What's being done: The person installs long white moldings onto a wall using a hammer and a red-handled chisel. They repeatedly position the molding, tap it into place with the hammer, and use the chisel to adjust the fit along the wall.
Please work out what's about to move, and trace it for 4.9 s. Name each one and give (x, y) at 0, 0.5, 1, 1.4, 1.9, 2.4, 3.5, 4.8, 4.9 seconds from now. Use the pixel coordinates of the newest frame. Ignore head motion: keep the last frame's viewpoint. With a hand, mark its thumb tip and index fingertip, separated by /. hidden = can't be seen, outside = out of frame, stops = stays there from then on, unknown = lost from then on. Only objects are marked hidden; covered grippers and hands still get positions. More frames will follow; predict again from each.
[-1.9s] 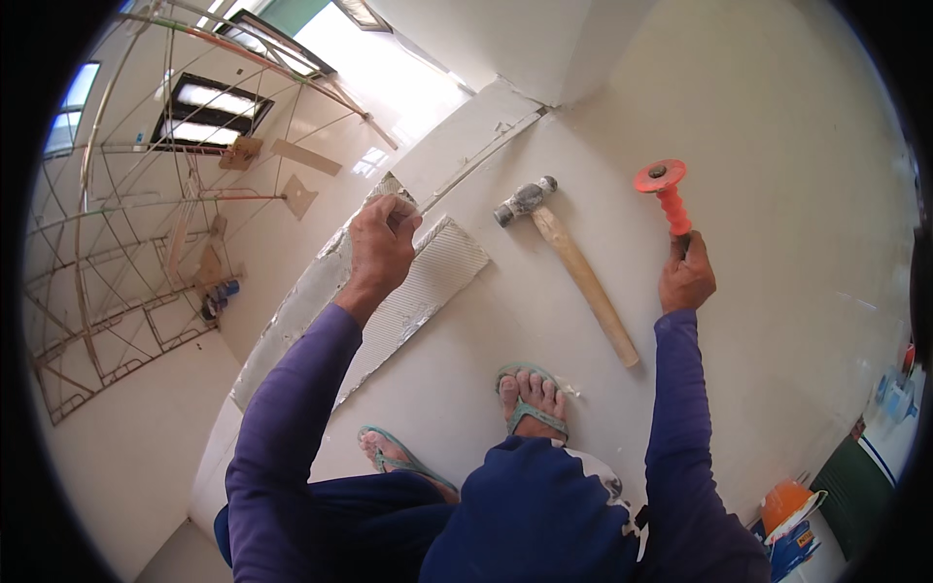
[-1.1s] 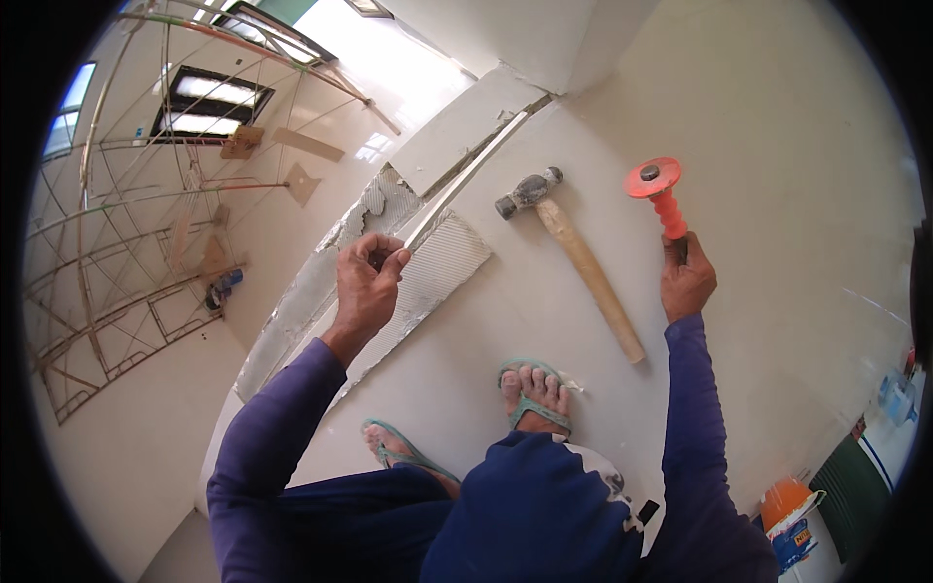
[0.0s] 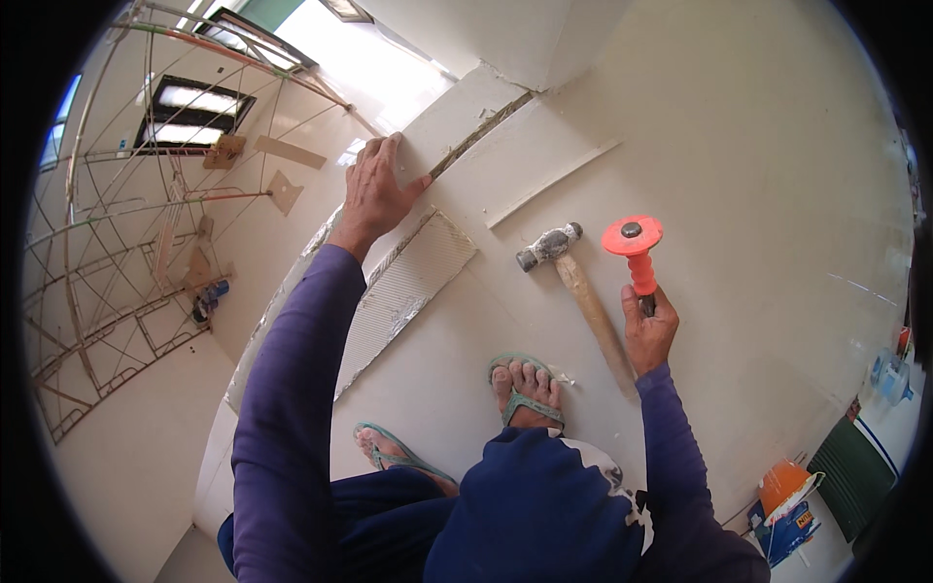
red-handled chisel: (643, 280) (580, 142) (490, 128) (500, 177) (530, 186) (530, 191) (520, 191) (506, 203) (506, 198)
left hand: (420, 177)/(394, 133) (417, 182)/(393, 153) (417, 183)/(398, 144) (421, 189)/(396, 163) (423, 180)/(404, 153) (423, 184)/(400, 151) (425, 178)/(401, 150) (420, 185)/(391, 154) (418, 186)/(389, 156)
right hand: (624, 287)/(634, 287) (524, 169)/(537, 167) (464, 107)/(466, 144) (465, 164)/(471, 174) (498, 163)/(485, 164) (495, 168)/(488, 167) (593, 254)/(582, 188) (513, 226)/(519, 192) (517, 226)/(522, 194)

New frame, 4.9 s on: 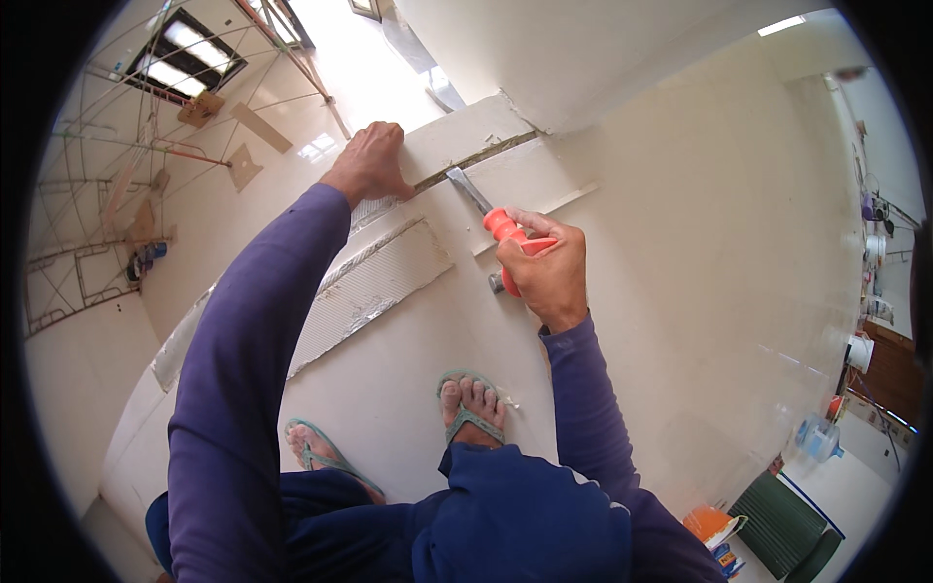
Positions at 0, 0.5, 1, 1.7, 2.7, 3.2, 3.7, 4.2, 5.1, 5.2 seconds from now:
red-handled chisel: (497, 222) (492, 219) (497, 219) (499, 229) (530, 254) (623, 281) stops
short white rectangular tile: (459, 138) (459, 138) (459, 138) (462, 137) (468, 149) (472, 197) (553, 188) stops
left hand: (408, 190)/(387, 154) (406, 187)/(388, 152) (406, 186)/(386, 152) (405, 187)/(386, 148) (422, 211)/(388, 182) (417, 262)/(393, 227) (513, 240)/(493, 207) (483, 121)/(471, 116) (493, 91)/(490, 92) (489, 91)/(485, 92)
right hand: (503, 248)/(510, 221) (495, 238)/(504, 215) (501, 235)/(505, 212) (509, 242)/(510, 221) (531, 284)/(540, 253) (616, 308)/(629, 286) (607, 310)/(630, 287) (593, 305)/(625, 284) (605, 309)/(628, 291) (605, 309)/(628, 291)

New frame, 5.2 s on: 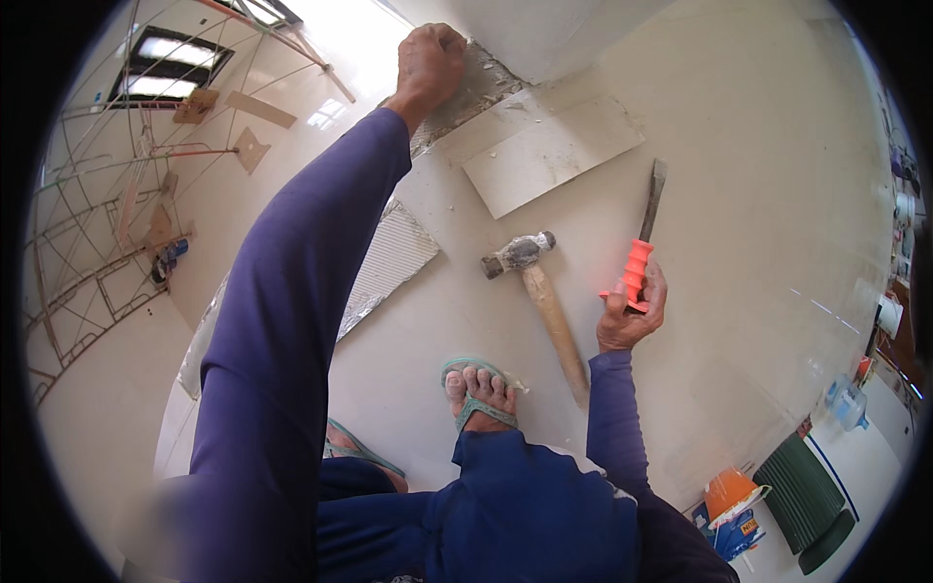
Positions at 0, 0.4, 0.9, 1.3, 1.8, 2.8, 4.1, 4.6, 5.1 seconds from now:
red-handled chisel: (641, 249) (640, 249) (644, 246) (643, 245) (642, 245) (643, 244) (296, 413) (357, 458) (377, 449)
wooden-handled hammer: (553, 313) (553, 313) (553, 313) (553, 313) (553, 313) (553, 313) (573, 266) (601, 333) (592, 336)
short white rectangular tile: (551, 152) (551, 152) (552, 143) (549, 159) (539, 149) (499, 162) stops
left hand: (463, 41)/(460, 43) (495, 94)/(490, 84) (532, 204)/(509, 137) (488, 180)/(483, 170) (483, 202)/(463, 139) (338, 192)/(327, 165) (308, 433)/(291, 430) (370, 491)/(377, 472) (377, 444)/(356, 419)
right hand: (621, 283)/(649, 259) (619, 282)/(651, 256) (624, 280)/(648, 254) (623, 276)/(651, 250) (622, 278)/(650, 251) (628, 279)/(653, 245) (562, 312)/(601, 274) (573, 319)/(599, 297) (577, 347)/(601, 327)

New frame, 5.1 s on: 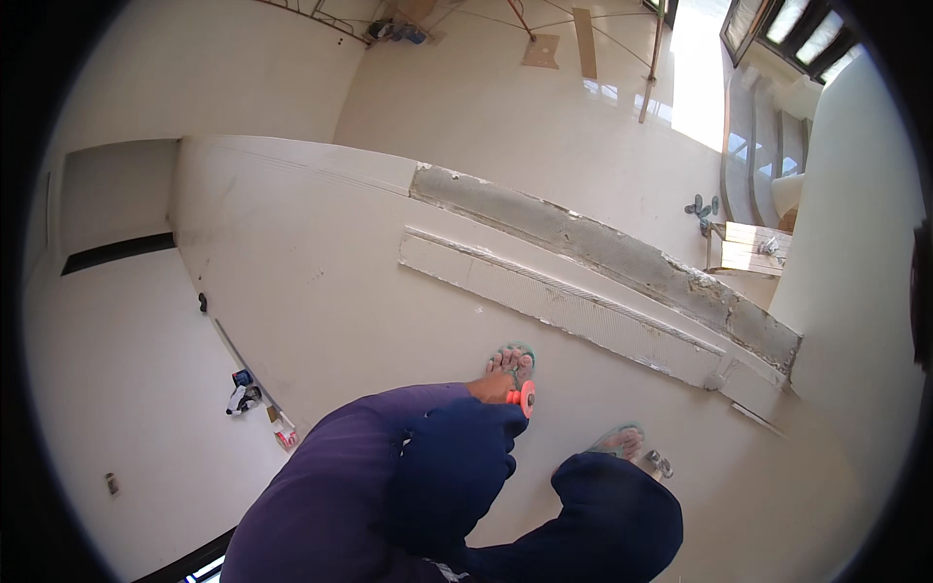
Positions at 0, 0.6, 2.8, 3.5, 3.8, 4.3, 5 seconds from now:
red-handled chisel: (515, 396) (373, 481) (134, 338) (117, 269) (104, 258) (126, 271) (309, 128)
wooden-handled hammer: (657, 469) outside (171, 250) (131, 336) (129, 310) (171, 277) (320, 196)
left hand: (520, 395)/(524, 365) (380, 501)/(371, 491) (135, 344)/(139, 338) (117, 280)/(118, 277) (104, 273)/(107, 267) (121, 283)/(127, 283) (309, 132)/(310, 130)
right hand: (654, 467)/(669, 471) outside (164, 280)/(170, 280) (121, 340)/(125, 344) (113, 327)/(119, 323) (145, 282)/(164, 288) (308, 204)/(318, 202)

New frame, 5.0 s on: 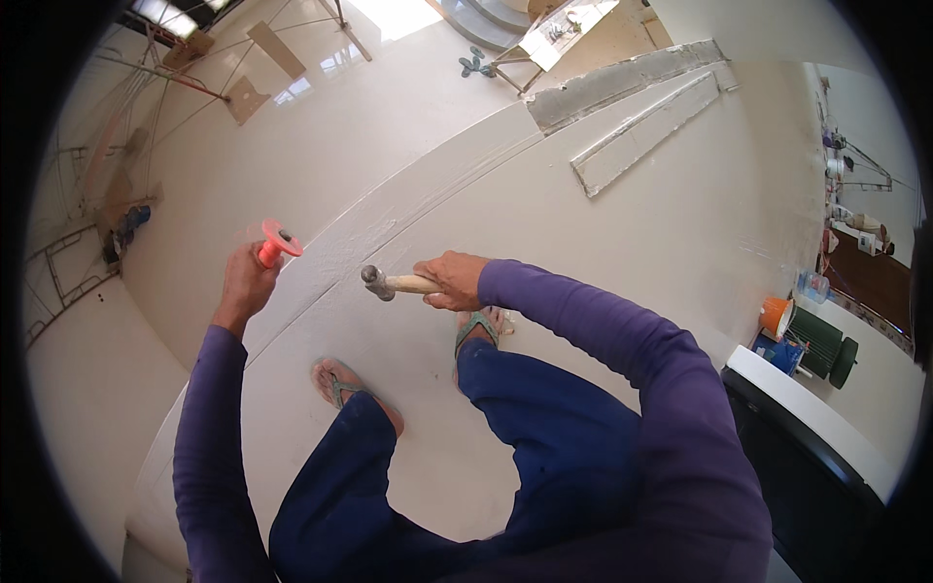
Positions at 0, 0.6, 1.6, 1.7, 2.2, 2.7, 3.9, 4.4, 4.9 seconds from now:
red-handled chisel: (267, 258) (271, 230) (248, 199) (236, 207) (240, 207) (259, 205) (267, 199) (270, 204) (274, 197)
wooden-handled hammer: (414, 284) (436, 276) (480, 310) (491, 303) (524, 281) (514, 276) (225, 88) (225, 109) (214, 94)
left hand: (275, 262)/(270, 260) (294, 237)/(285, 239) (238, 164)/(249, 161) (230, 167)/(237, 167) (228, 173)/(238, 174) (251, 167)/(257, 184) (263, 165)/(264, 175) stops
right hand: (429, 302)/(429, 287) (455, 293)/(453, 275) (483, 333)/(489, 315) (494, 327)/(502, 310) (523, 306)/(537, 293) (514, 299)/(528, 285) (229, 117)/(254, 82) (230, 125)/(248, 100) (236, 115)/(245, 99)

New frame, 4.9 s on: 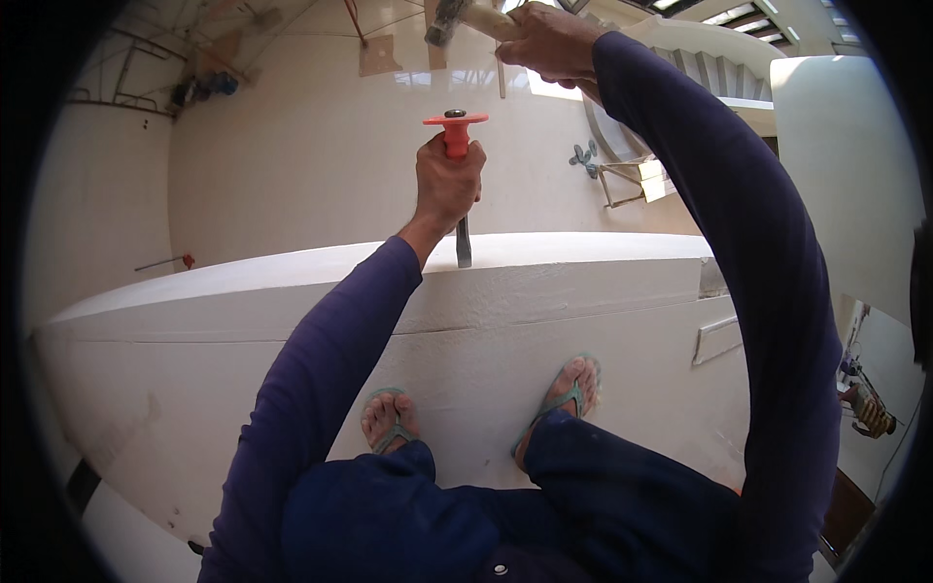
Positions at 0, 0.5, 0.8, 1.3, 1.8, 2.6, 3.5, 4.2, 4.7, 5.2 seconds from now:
wooden-handled hammer: (496, 25) (500, 69) (494, 79) (503, 41) (488, 77) (504, 69) (516, 69) (492, 53) (498, 52) (499, 59)
right hand: (503, 69)/(515, 62) (526, 89)/(522, 77) (525, 91)/(521, 83) (522, 70)/(518, 62) (527, 79)/(524, 72) (536, 82)/(525, 72) (534, 81)/(523, 72) (521, 83)/(513, 74) (522, 89)/(511, 74) (530, 94)/(521, 87)

